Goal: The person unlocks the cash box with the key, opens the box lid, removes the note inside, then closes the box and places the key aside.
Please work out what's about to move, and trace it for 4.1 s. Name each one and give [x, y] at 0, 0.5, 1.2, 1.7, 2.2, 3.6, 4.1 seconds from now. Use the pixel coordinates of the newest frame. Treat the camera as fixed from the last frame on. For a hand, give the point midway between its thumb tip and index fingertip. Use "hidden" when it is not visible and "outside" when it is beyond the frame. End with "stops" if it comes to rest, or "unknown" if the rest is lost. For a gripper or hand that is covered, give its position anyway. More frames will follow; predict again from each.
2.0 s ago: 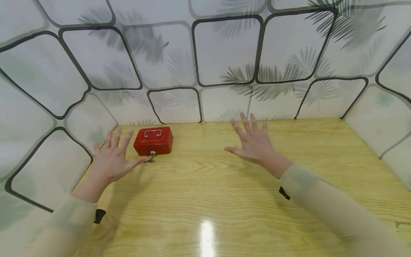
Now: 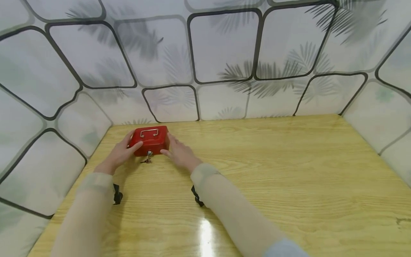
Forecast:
red metal cash box: [150, 140] [149, 140] [149, 141] [157, 142] [171, 141] [220, 149] [233, 155]
small keys on a ring: [147, 159] [147, 159] [147, 160] [153, 160] [169, 160] [219, 169] [231, 175]
left hand: [139, 135] [139, 136] [139, 136] [146, 137] [159, 137] [206, 146] [218, 151]
right hand: [165, 141] [164, 140] [164, 140] [171, 141] [187, 140] [237, 149] [252, 155]

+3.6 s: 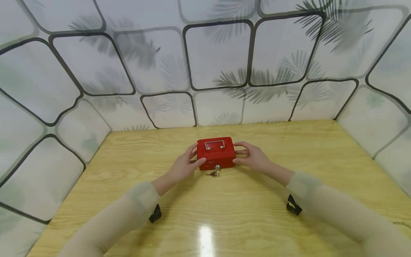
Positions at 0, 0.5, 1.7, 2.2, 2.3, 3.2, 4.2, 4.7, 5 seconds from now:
red metal cash box: [216, 153] [229, 159] [231, 161] stops
small keys on a ring: [215, 173] [226, 179] [229, 182] stops
left hand: [202, 150] [214, 155] [219, 153] stops
right hand: [233, 153] [247, 159] [250, 163] [252, 163] [251, 166] [230, 184] [232, 183] [233, 183] [244, 179]

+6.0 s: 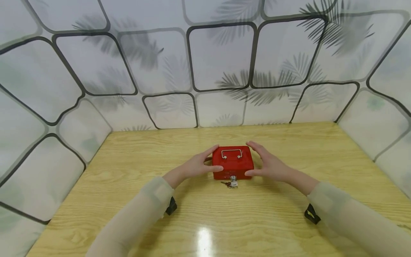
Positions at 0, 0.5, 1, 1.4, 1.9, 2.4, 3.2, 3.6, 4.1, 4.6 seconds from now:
left hand: [220, 156] [219, 160] [219, 160] [219, 159] [219, 156] [218, 151] [217, 132] [217, 128] [217, 128] [208, 134]
right hand: [246, 157] [244, 161] [243, 161] [243, 160] [243, 156] [243, 150] [244, 132] [241, 128] [241, 128] [254, 130]

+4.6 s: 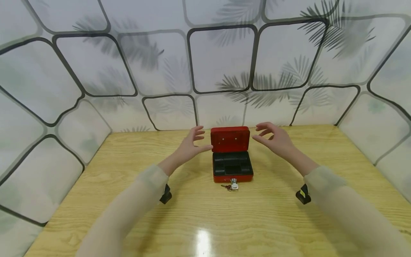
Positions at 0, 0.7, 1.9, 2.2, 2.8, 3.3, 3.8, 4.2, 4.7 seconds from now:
black plastic coin tray: [232, 163] [232, 163] [229, 165] [230, 165] [232, 159] [247, 153] [270, 148] [274, 143] [268, 140]
left hand: [208, 136] [213, 161] [215, 165] stops
right hand: [254, 132] [241, 156] [228, 168] [228, 167] [231, 161] [247, 156] [271, 151] [274, 145] [267, 141]

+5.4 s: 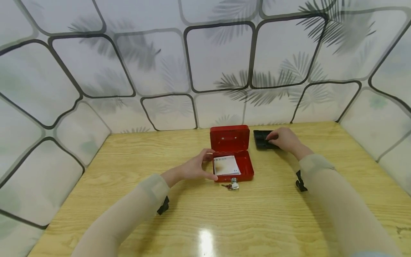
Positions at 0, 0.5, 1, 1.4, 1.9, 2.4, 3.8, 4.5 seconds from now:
right hand: [267, 140] [268, 137] [259, 147] [238, 158] [227, 162] [226, 165] [227, 161] [230, 151]

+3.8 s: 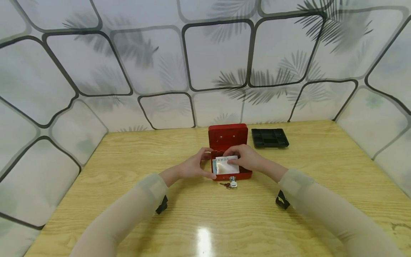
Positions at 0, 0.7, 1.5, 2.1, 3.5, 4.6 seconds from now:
white and orange folded banknote: [227, 165] [229, 158] [256, 151] [272, 150] [266, 163] [266, 163]
right hand: [225, 159] [228, 149] [254, 141] [269, 140] [263, 156] [235, 156]

